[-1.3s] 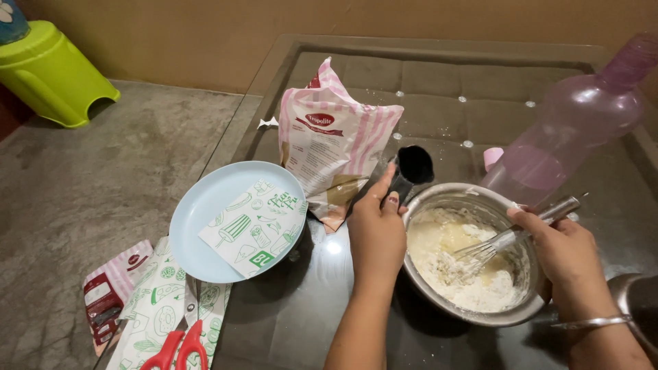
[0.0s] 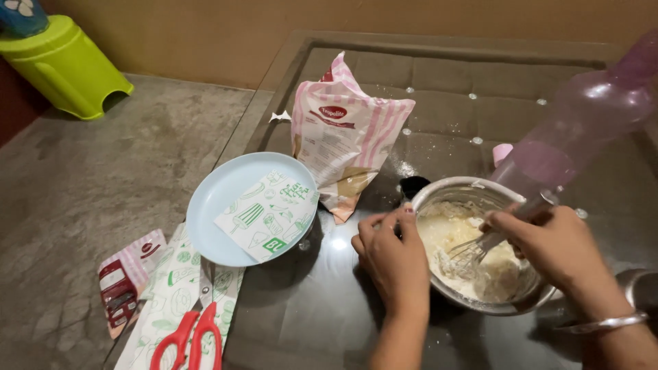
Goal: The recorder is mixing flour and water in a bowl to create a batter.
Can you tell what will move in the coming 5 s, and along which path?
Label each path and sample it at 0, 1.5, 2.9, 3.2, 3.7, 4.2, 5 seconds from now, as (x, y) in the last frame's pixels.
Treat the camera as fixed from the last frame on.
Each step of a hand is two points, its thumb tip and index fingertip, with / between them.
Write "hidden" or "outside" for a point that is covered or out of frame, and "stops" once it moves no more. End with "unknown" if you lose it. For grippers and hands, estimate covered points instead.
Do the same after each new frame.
steel wire whisk: (496, 236) (520, 223) (475, 229) (520, 269) (527, 218) (514, 263) (534, 266)
left hand: (406, 211)/(402, 211) (412, 217)/(411, 200) stops
right hand: (495, 219)/(503, 227) (507, 214)/(505, 219) (461, 219)/(455, 230) (510, 254)/(505, 270) (512, 207)/(510, 213) (495, 254)/(494, 265) (524, 258)/(521, 267)

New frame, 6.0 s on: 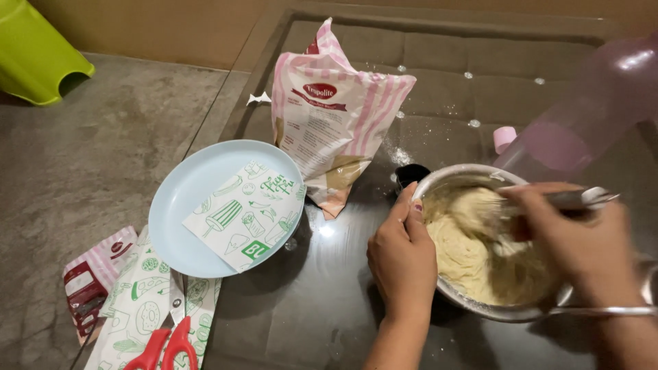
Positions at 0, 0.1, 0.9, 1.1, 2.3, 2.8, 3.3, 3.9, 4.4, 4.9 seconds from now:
steel wire whisk: (529, 205) (493, 211) (481, 212) (509, 247) (557, 212) (513, 251) (564, 210) (516, 251) (550, 207) (526, 252)
right hand: (523, 196)/(516, 200) (479, 201)/(468, 204) (470, 204)/(456, 210) (491, 237)/(486, 252) (542, 204)/(531, 210) (493, 241)/(487, 252) (552, 190)/(545, 194) (498, 240)/(494, 254) (539, 194)/(525, 199) (513, 230)/(505, 249)

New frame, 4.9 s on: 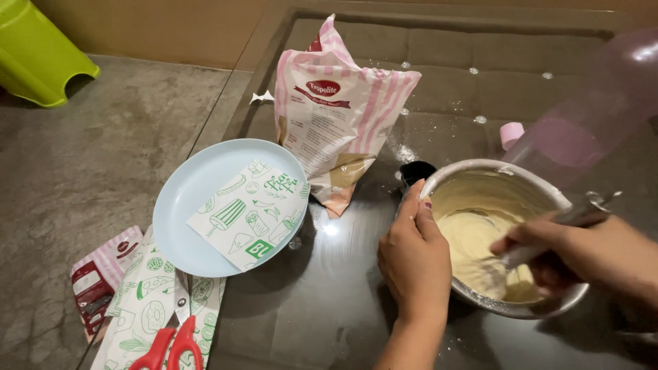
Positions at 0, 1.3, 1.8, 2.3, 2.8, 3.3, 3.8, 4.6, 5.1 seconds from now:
steel wire whisk: (535, 250) (517, 250) (497, 184) (512, 262) (523, 179) (517, 280) (526, 174) (557, 201) (479, 216)
right hand: (522, 227)/(513, 247) (562, 155)/(533, 205) (586, 89)/(540, 142) (565, 179)/(532, 236) (593, 79)/(548, 137) (573, 218)/(544, 267) (597, 83)/(568, 132) (583, 116)/(573, 166) (492, 170)/(472, 186)

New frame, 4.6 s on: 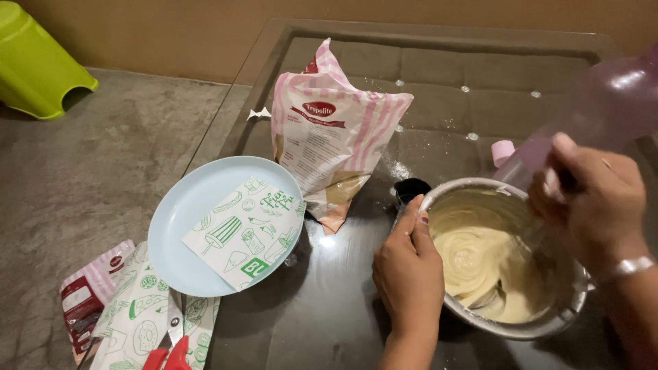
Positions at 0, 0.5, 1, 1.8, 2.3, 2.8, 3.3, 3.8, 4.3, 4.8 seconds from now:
steel wire whisk: (545, 221) (470, 237) (542, 224) (509, 271) (547, 265) (478, 228) (566, 246) (482, 242) (568, 226) (494, 244)
right hand: (567, 140)/(559, 187) (481, 193)/(462, 207) (575, 143)/(562, 190) (526, 215)/(520, 244) (541, 247)/(540, 261) (469, 222)/(454, 226) (570, 219)/(555, 241) (463, 241)/(460, 253) (560, 207)/(554, 215) (474, 229)/(466, 245)

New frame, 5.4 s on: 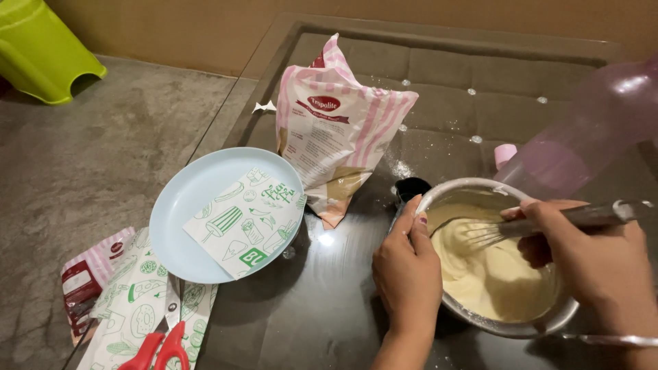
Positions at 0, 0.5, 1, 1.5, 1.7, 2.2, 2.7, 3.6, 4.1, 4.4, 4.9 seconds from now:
steel wire whisk: (535, 225) (515, 230) (503, 235) (492, 232) (547, 214) (523, 220) (496, 234) (523, 272) (483, 212) (484, 252) (528, 216)
steel mixing bowl: (496, 257) (493, 257) (494, 257) (491, 257) (491, 256) (474, 251) (473, 251) (474, 251) (476, 252) (475, 252) (481, 253)
left hand: (419, 218)/(417, 199) (419, 218)/(418, 200) (418, 218)/(418, 199) (418, 218)/(416, 199) (418, 218)/(416, 199) (400, 213)/(399, 197) (397, 210)/(395, 197) (398, 211)/(398, 197) (401, 212)/(399, 196) stops
right hand: (535, 205)/(518, 213) (506, 203)/(506, 220) (489, 206)/(501, 223) (480, 202)/(483, 220) (547, 169)/(529, 195) (517, 190)/(506, 208) (481, 220)/(489, 243) (516, 255)/(517, 265) (468, 201)/(468, 200) (472, 246)/(466, 256) (524, 196)/(523, 204)

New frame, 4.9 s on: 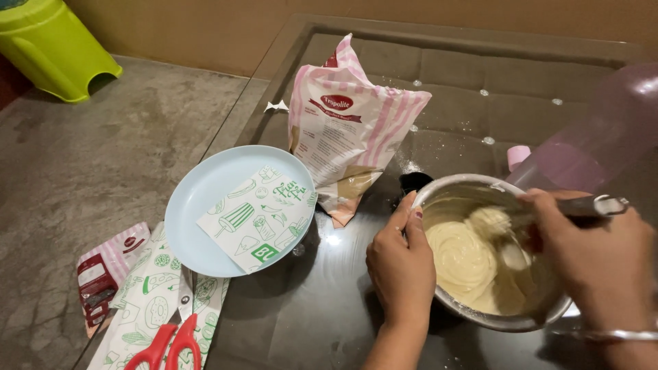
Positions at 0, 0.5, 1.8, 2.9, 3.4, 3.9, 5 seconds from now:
steel wire whisk: (540, 215) (514, 261) (539, 209) (529, 210) (493, 252) (531, 226) (526, 225)
steel mixing bowl: (491, 252) (489, 251) (508, 260) (490, 252) stops
left hand: (414, 212)/(412, 196) (412, 211)/(412, 196) (429, 215)/(427, 199) (414, 209)/(413, 194) stops
right hand: (536, 195)/(534, 203) (500, 245)/(496, 261) (530, 190)/(528, 196) (525, 193)/(528, 200) (480, 246)/(474, 253) (525, 207)/(513, 214) (528, 207)/(516, 215)

